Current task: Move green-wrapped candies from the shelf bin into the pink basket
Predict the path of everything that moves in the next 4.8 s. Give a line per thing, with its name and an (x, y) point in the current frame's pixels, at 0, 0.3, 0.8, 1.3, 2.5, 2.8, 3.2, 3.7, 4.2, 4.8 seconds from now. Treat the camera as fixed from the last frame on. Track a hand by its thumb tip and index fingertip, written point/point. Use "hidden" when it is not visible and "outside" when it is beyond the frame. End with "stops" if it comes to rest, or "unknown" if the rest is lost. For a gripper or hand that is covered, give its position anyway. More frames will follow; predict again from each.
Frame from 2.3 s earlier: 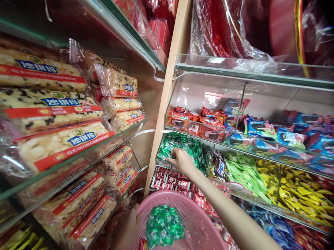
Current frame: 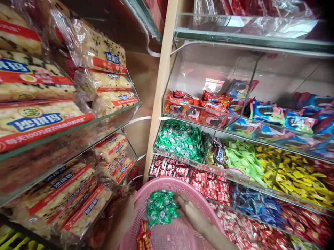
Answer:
pink plastic basket: (172, 219) (172, 219) (172, 216) (175, 214) stops
second handful of green-wrapped candies: hidden hidden hidden hidden (176, 133) (170, 139) (170, 137) (164, 134) (166, 134) (162, 140)
right hand: (180, 209)/(174, 205) (177, 204)/(173, 201) (179, 205)/(176, 201) (174, 141)/(174, 141) (174, 136)/(174, 130) (164, 140)/(169, 138) (165, 141)/(168, 134) (162, 137)/(163, 131) (164, 139)/(163, 132) (162, 143)/(162, 140)

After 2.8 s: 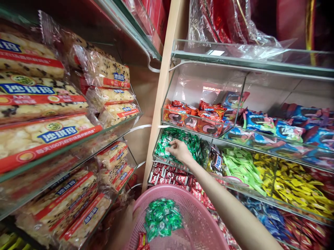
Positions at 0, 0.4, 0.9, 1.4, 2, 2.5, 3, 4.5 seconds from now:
pink plastic basket: (175, 224) (175, 224) (176, 225) (176, 225) (176, 226) (176, 226) (175, 229) (172, 232)
second handful of green-wrapped candies: (170, 146) (169, 144) (163, 141) (165, 142) (162, 147) (166, 145) (167, 145) (179, 208)
right hand: (164, 147)/(169, 145) (165, 149)/(167, 142) (162, 144)/(162, 139) (164, 146)/(163, 140) (162, 150)/(162, 147) (168, 148)/(165, 146) (168, 148)/(166, 144) (182, 210)/(173, 202)

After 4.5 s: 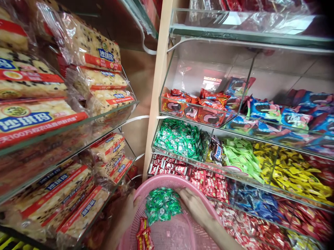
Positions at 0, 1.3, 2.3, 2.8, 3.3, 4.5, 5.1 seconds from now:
right hand: (181, 198)/(172, 191) (176, 197)/(172, 190) (179, 192)/(174, 186) (182, 193)/(179, 193) (178, 193)/(176, 196) (175, 193)/(174, 197) (170, 194)/(170, 195)

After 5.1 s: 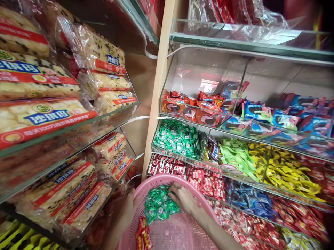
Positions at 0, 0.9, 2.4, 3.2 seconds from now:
right hand: (169, 193)/(169, 194) (176, 188)/(173, 192) (177, 193)/(174, 196) (167, 184)/(168, 186)

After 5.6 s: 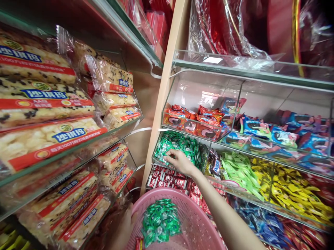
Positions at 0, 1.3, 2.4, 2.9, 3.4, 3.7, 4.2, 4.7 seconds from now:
pink plastic basket: (173, 226) (171, 237) (172, 238) (172, 239) (172, 239) (171, 239) (172, 234) (174, 230)
third handful of green-wrapped candies: (168, 156) (172, 210) hidden hidden hidden hidden hidden hidden
right hand: (164, 156)/(167, 160) (172, 210)/(169, 211) (173, 217)/(171, 220) unknown

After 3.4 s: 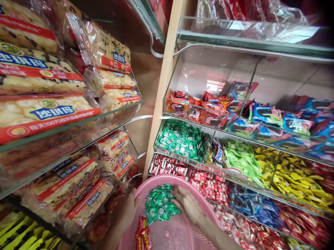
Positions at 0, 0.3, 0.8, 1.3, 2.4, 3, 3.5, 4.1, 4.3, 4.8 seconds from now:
pink plastic basket: (172, 218) (171, 218) (172, 214) (174, 210) stops
right hand: (172, 199)/(169, 193) (172, 195)/(170, 196) (171, 161)/(166, 156) (164, 133)/(169, 131) (172, 133)/(170, 124) (171, 134)/(171, 134) (171, 140)/(169, 136) (167, 136)/(168, 135) (166, 133)/(168, 132) (165, 137)/(166, 136)

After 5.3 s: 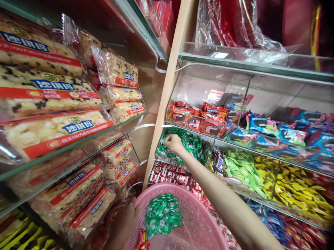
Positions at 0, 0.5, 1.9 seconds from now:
fourth handful of green-wrapped candies: (166, 141) (173, 138) (171, 203)
right hand: (165, 143)/(165, 142) (171, 139)/(170, 138) (170, 209)/(166, 200)

